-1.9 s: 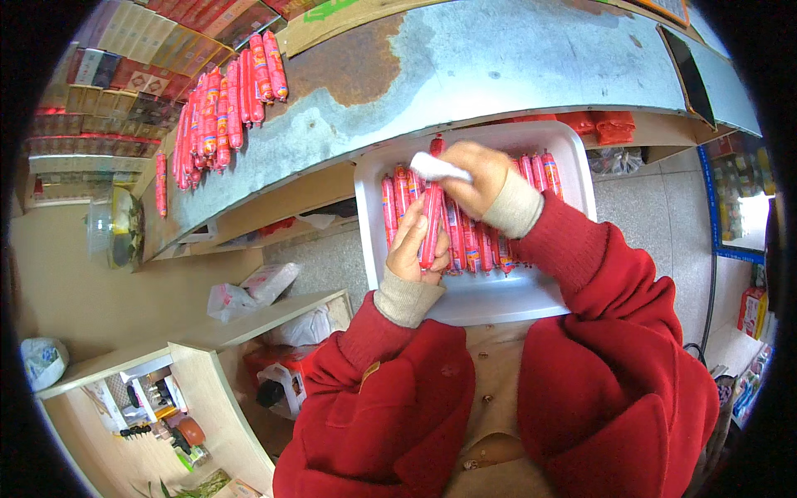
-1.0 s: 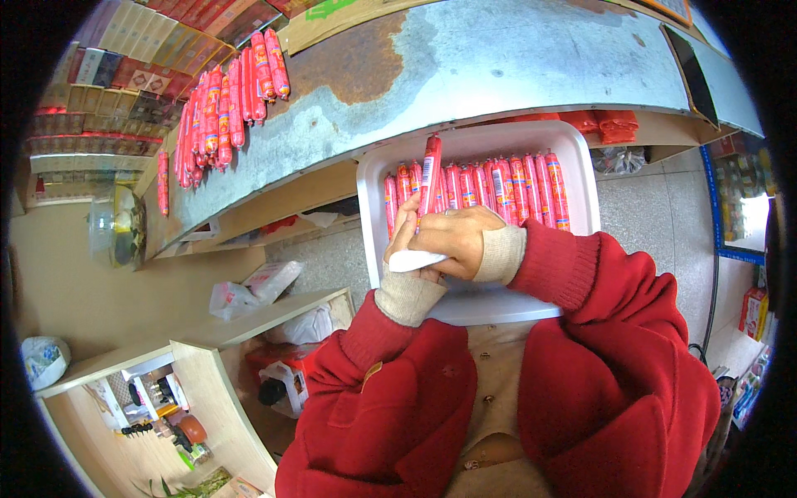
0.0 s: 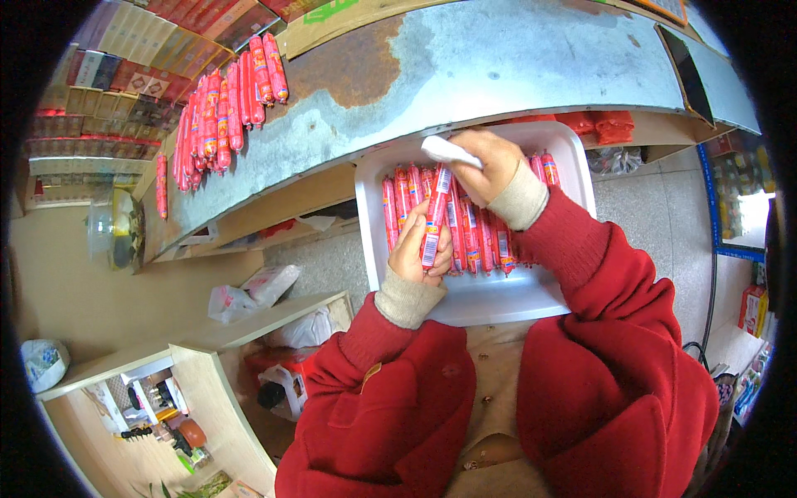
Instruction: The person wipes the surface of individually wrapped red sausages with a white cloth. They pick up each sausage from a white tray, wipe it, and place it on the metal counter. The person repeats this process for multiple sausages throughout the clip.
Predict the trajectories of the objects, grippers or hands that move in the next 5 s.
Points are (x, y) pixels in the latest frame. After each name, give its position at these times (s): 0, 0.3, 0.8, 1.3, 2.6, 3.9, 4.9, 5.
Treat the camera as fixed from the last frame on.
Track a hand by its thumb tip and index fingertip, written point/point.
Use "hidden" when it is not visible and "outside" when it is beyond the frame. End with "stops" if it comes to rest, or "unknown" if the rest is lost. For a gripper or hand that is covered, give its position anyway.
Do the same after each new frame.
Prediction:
red wrapped sausage: (437, 207) (428, 198) (425, 195) (439, 208) (438, 208) (436, 219) (428, 237) (428, 239)
white cloth: (447, 151) (412, 259) (421, 211) (451, 147) (453, 147) (432, 182) (421, 225) (420, 226)
left hand: (413, 214)/(431, 206) (403, 212)/(416, 201) (405, 215)/(416, 196) (419, 217)/(430, 196) (415, 217)/(427, 198) stops
right hand: (450, 171)/(445, 157) (427, 259)/(412, 246) (435, 220)/(419, 205) (455, 163)/(447, 151) (456, 163)/(449, 148) (438, 196)/(432, 182) (435, 229)/(417, 221) (435, 232)/(416, 223)

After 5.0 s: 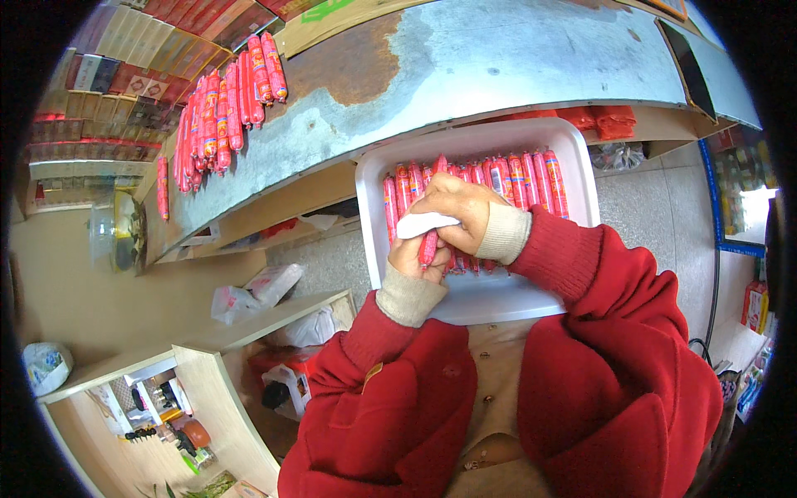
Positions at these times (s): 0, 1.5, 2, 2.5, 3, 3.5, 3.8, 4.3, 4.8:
red wrapped sausage: (430, 237) (431, 225) (434, 212) (431, 179) (427, 187) (433, 218) (421, 197) (426, 192) (426, 217)
white cloth: (422, 224) (426, 209) (434, 176) (420, 230) (419, 254) (431, 186) (411, 265) (411, 258) (426, 193)
left hand: (422, 218)/(430, 202) (421, 217)/(430, 197) (417, 212)/(437, 207) (423, 222)/(431, 203) (411, 216)/(421, 197) (415, 216)/(436, 203) (436, 238)/(424, 202) (428, 223)/(425, 202) (410, 215)/(431, 201)
right hand: (437, 230)/(418, 221) (442, 215)/(421, 204) (447, 183)/(431, 171) (436, 231)/(418, 220) (435, 253)/(413, 247) (439, 192)/(424, 182) (428, 259)/(410, 251) (430, 249)/(406, 239) (439, 201)/(420, 191)

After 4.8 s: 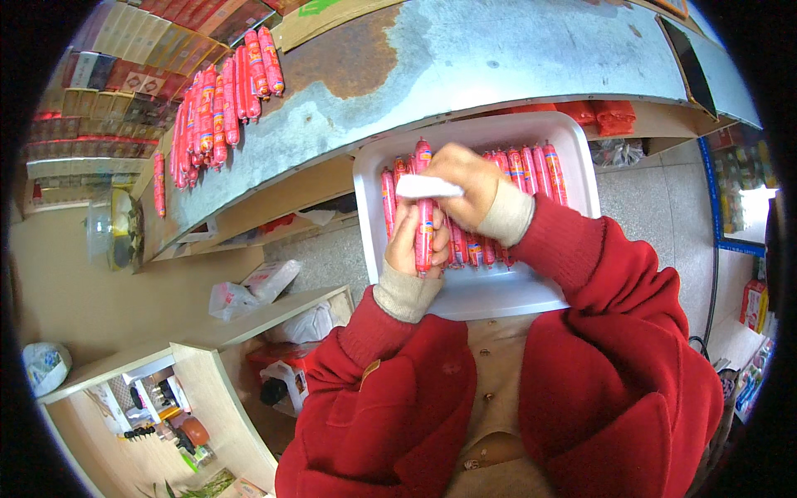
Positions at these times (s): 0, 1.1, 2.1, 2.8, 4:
white cloth: (425, 187) (438, 158) (439, 162) (439, 163) (434, 170)
left hand: (408, 210)/(429, 195) (430, 213)/(431, 185) (421, 216)/(421, 184) (427, 217)/(423, 183) (411, 208)/(417, 183)
right hand: (437, 195)/(419, 185) (446, 169)/(433, 155) (443, 171)/(430, 160) (446, 176)/(428, 163) (439, 186)/(431, 171)

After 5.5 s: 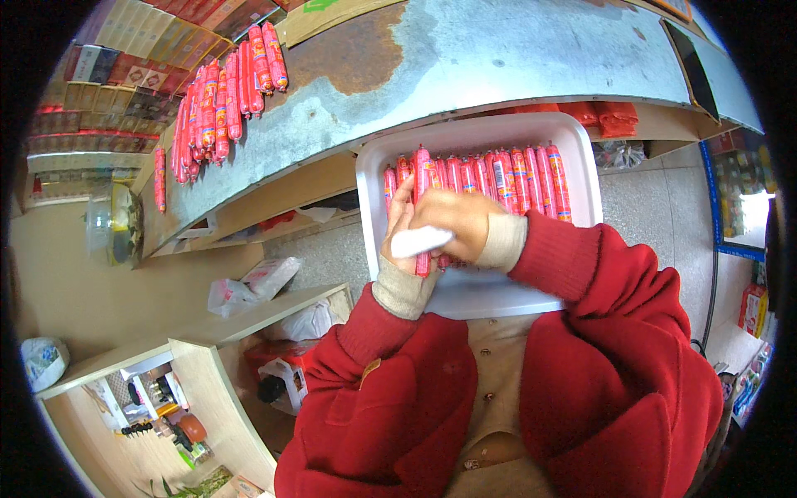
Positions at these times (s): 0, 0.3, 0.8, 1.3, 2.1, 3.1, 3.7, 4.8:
red wrapped sausage: (422, 187) (427, 229) (421, 195) (429, 228) (419, 201) (433, 225) (430, 222) (419, 198)
white cloth: (417, 240) (424, 209) (417, 265) (425, 208) (413, 276) (431, 179) (425, 199) (414, 267)
left hand: (404, 207)/(412, 183) (415, 213)/(425, 191) (407, 212)/(418, 192) (411, 206)/(421, 187) (400, 205)/(409, 186) (420, 206)/(426, 186) (413, 208)/(427, 188) (450, 240)/(419, 193)
right hand: (432, 243)/(415, 232) (433, 212)/(420, 201) (430, 258)/(416, 250) (435, 217)/(421, 204) (430, 265)/(416, 257) (439, 186)/(429, 176) (434, 203)/(421, 191) (430, 257)/(410, 248)

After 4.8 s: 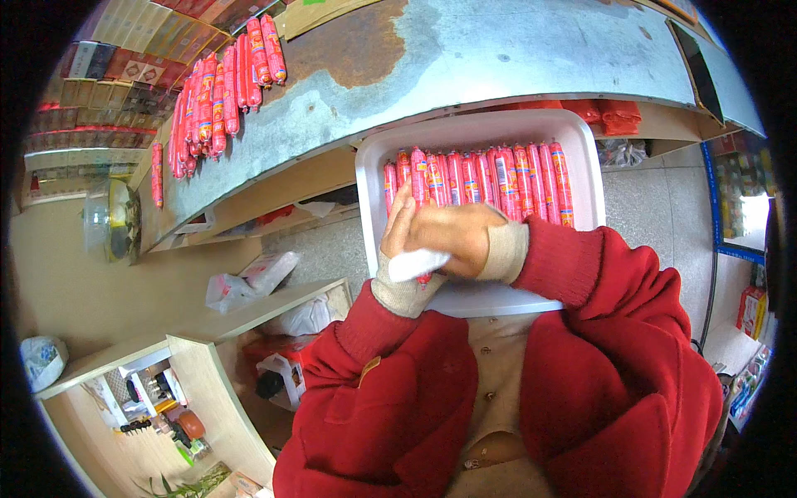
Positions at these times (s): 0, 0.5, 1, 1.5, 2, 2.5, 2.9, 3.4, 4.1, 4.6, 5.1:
red wrapped sausage: (420, 194) (429, 219) (440, 226) (436, 175) (420, 203) (425, 183) (434, 229) (430, 183) (427, 247) (431, 201) (422, 195)
white cloth: (415, 264) (428, 194) (443, 153) (416, 239) (412, 282) (417, 238) (435, 169) (413, 250) (418, 224) (413, 274) (413, 265)
left hand: (451, 237)/(420, 189) (414, 208)/(420, 177) (426, 207)/(433, 178) (432, 217)/(438, 185) (405, 202)/(411, 175) (418, 212)/(415, 179) (416, 203)/(436, 188) (428, 214)/(423, 182) (435, 222)/(440, 193) (443, 243)/(421, 195) (402, 203)/(409, 175)
right hand: (431, 254)/(411, 245) (438, 201)/(424, 190) (446, 166)/(438, 155) (436, 236)/(415, 227) (432, 264)/(411, 257) (433, 239)/(415, 228) (440, 181)/(429, 169) (429, 246)/(413, 236) (432, 228)/(414, 216) (429, 265)/(411, 253) (432, 257)/(412, 245)

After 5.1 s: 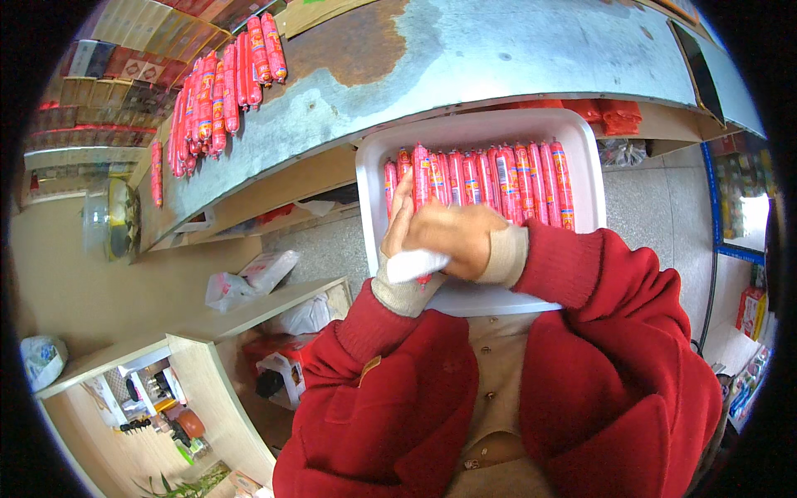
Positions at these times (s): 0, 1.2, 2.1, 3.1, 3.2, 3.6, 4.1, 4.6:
red wrapped sausage: (422, 194) (420, 188) (430, 236) (430, 180) (425, 203) (431, 216) (430, 224) (434, 173)
white cloth: (413, 264) (415, 251) (420, 214) (416, 248) (413, 280) (432, 184) (436, 172) (418, 236)
left hand: (402, 202)/(410, 174) (424, 209)/(415, 169) (424, 205)/(431, 181) (405, 208)/(429, 193) (409, 210)/(428, 198) (414, 202)/(431, 183) (414, 205)/(428, 184) (414, 202)/(424, 176)
right hand: (433, 256)/(412, 244) (429, 249)/(411, 240) (436, 217)/(420, 207) (430, 250)/(410, 239) (429, 272)/(409, 262) (439, 196)/(425, 181) (442, 179)/(432, 165) (432, 236)/(410, 224)

